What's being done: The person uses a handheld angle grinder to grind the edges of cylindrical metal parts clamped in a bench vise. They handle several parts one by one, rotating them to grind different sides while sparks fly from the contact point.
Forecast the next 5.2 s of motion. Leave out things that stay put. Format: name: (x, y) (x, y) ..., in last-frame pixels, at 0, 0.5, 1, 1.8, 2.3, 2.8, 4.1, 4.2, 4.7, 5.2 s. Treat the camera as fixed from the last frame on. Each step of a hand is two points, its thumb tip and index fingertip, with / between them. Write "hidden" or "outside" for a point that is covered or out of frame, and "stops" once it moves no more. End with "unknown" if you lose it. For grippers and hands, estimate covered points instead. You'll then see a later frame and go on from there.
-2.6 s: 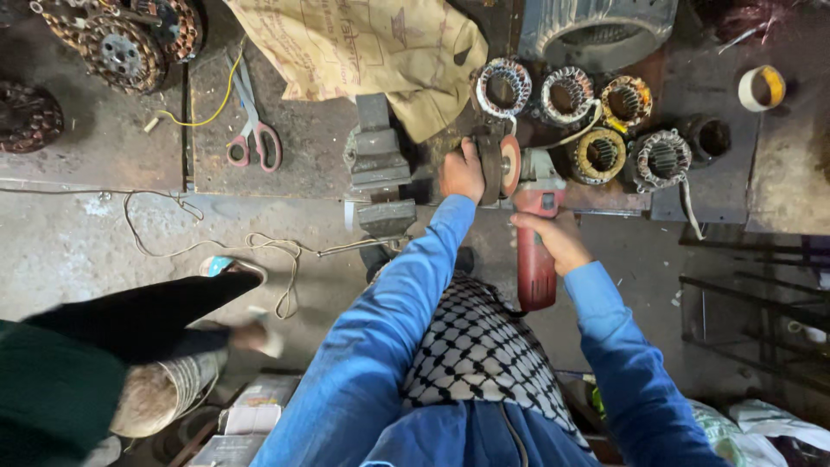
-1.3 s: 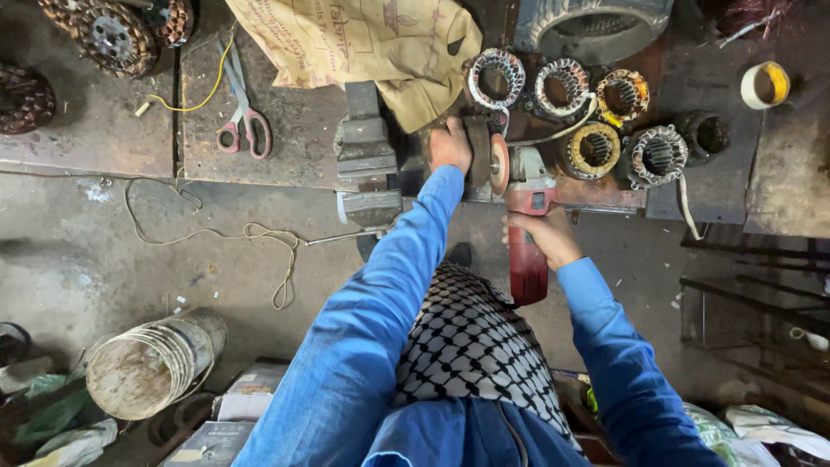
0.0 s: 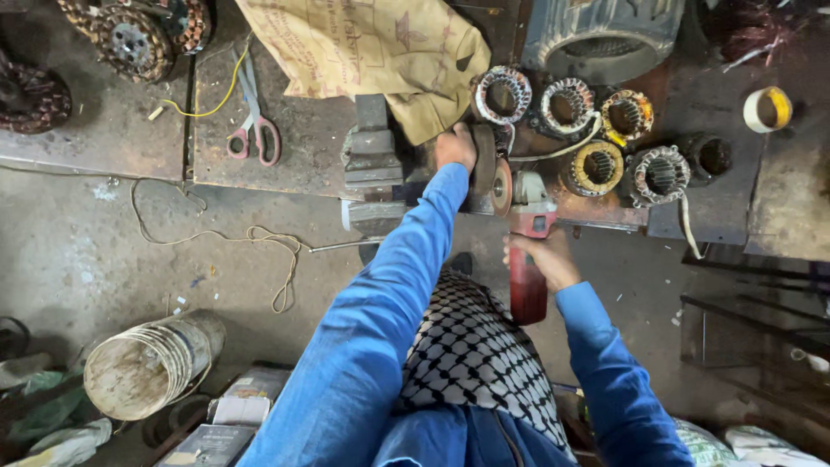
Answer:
red angle grinder: (529, 230) (529, 243) (566, 240) (543, 193) (532, 189) (533, 183) (538, 194) (534, 194) stops
dark rusty motor stator: (480, 158) (464, 151) (469, 154) (469, 159) (464, 155) (479, 155) (483, 148) stops
left hand: (460, 113)/(454, 136) (448, 99)/(444, 117) (455, 137)/(449, 135) (451, 138)/(446, 154) (444, 126)/(442, 147) (461, 130)/(457, 153) (460, 118)/(458, 139) (462, 119)/(459, 141) (461, 115)/(458, 136) (463, 108)/(459, 129)
right hand: (508, 237)/(510, 231) (510, 251)/(514, 245) (544, 248)/(546, 234) (524, 208)/(525, 194) (514, 206)/(513, 192) (516, 198)/(520, 183) (521, 204)/(521, 197) (517, 202)/(515, 199) stops

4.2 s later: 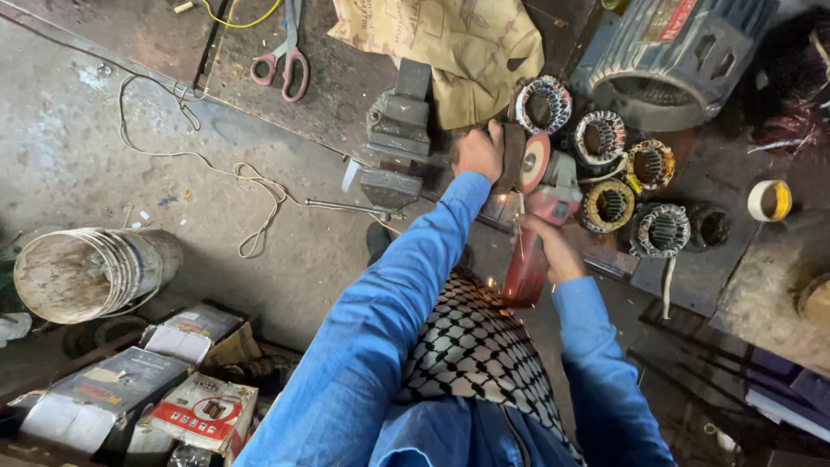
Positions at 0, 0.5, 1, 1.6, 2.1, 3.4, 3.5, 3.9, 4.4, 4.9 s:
red angle grinder: (542, 214) (539, 211) (538, 211) (533, 233) (533, 229) (526, 235) (523, 238) (557, 253) (607, 277) (614, 277)
dark rusty motor stator: (510, 156) (510, 154) (510, 151) (506, 149) (508, 144) (504, 142) (502, 142) (498, 147) (489, 172) (292, 330)
left hand: (496, 119)/(485, 141) (497, 115)/(485, 136) (501, 109)/(489, 129) (498, 102)/(485, 126) (496, 100)/(483, 123) (495, 95)/(482, 116) (495, 93)/(482, 115) (497, 98)/(473, 122) (510, 184)/(500, 171) (308, 319)/(304, 321)
right hand: (524, 217)/(522, 214) (518, 216)/(520, 211) (519, 218)/(522, 212) (512, 242)/(515, 237) (513, 236)/(513, 232) (506, 237)/(507, 233) (504, 240)/(505, 236) (536, 255)/(547, 238) (588, 281)/(597, 272) (610, 224)/(618, 212)

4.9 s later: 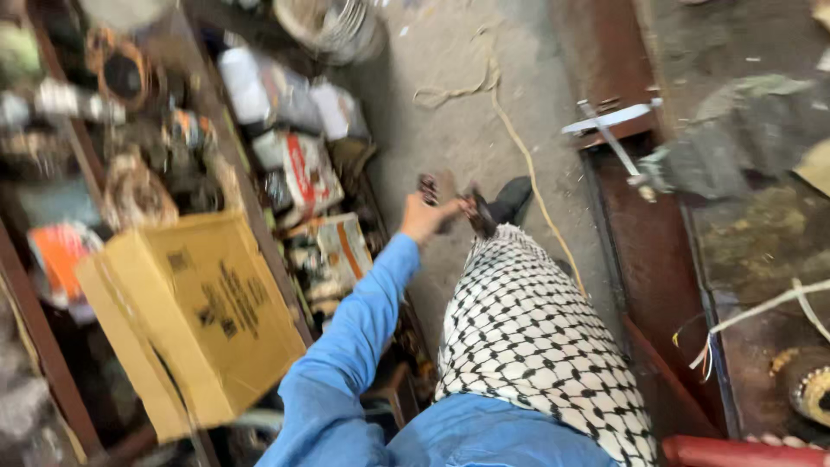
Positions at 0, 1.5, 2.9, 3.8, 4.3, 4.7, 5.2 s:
red angle grinder: (739, 454) outside outside (786, 403) (765, 350) (765, 338) (760, 337)
motor stator with white windings: hidden outside (732, 228) (759, 226) (767, 259) stops
left hand: (463, 204)/(455, 202) outside (682, 190)/(679, 235) (802, 180)/(750, 189) (803, 217)/(758, 221) (796, 224)/(739, 223) (797, 228)/(742, 228)
right hand: (804, 418)/(824, 419) outside (766, 466)/(773, 465) (755, 381)/(769, 376) (740, 334)/(748, 328) (743, 323)/(746, 319) (735, 320)/(734, 317)

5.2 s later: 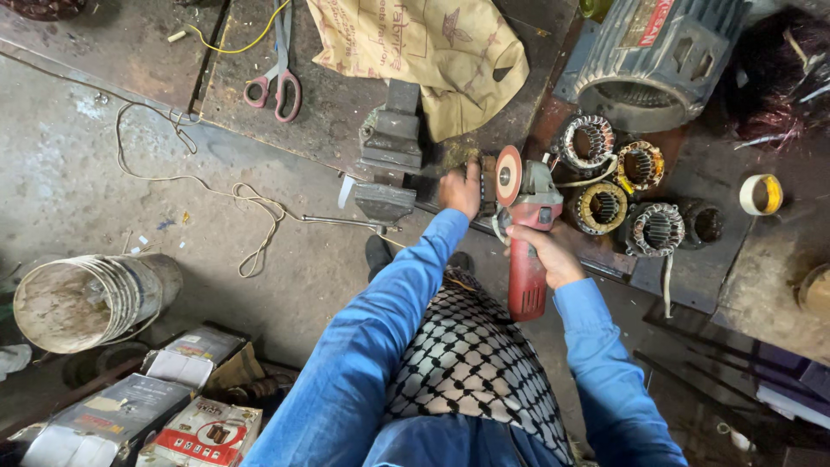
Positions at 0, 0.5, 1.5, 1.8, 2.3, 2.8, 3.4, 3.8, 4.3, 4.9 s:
left hand: (477, 153)/(464, 172) (478, 154)/(472, 177) stops

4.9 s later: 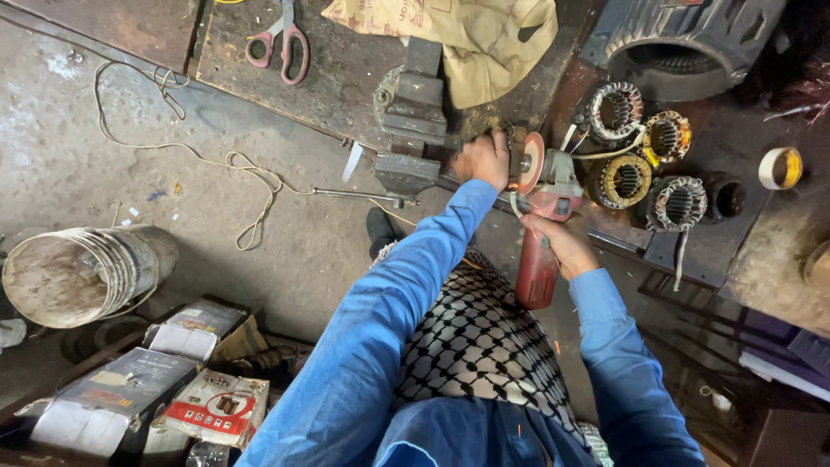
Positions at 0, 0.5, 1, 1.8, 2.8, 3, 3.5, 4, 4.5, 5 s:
red angle grinder: (546, 211) (545, 217) (544, 227) (556, 241) (580, 182) (568, 180) (558, 188) (552, 186) stops
motor stator with white windings: (515, 156) (514, 155) (513, 154) (508, 155) (503, 139) (504, 143) (508, 151) stops
left hand: (499, 126)/(492, 147) (500, 126)/(492, 148) (499, 124)/(490, 146) (505, 130)/(488, 135) (492, 101)/(471, 114) (496, 109)/(478, 127) (498, 117)/(486, 139) stops
right hand: (527, 220)/(531, 208) (525, 228)/(531, 217) (524, 235)/(527, 226) (535, 249)/(539, 238) (553, 187)/(556, 175) (545, 186)/(548, 178) (538, 191)/(540, 186) (531, 190)/(533, 186) stops

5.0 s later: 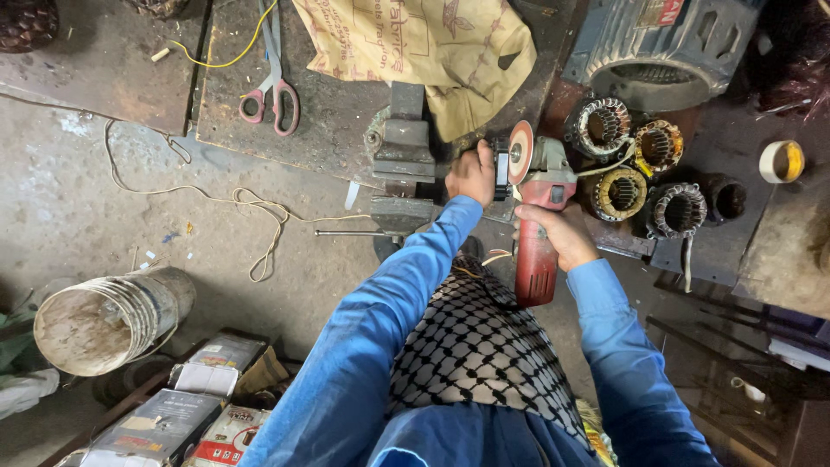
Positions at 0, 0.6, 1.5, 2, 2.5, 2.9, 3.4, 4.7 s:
red angle grinder: (541, 205) (542, 203) (541, 203) (541, 202) (542, 204) (544, 211) (544, 223) (536, 216)
right hand: (520, 211)/(523, 204) (522, 209)/(524, 201) (521, 209)/(524, 202) (521, 208)/(524, 200) (521, 210)/(525, 203) (524, 214)/(526, 207) (523, 228)/(525, 218) (516, 222)/(521, 212)

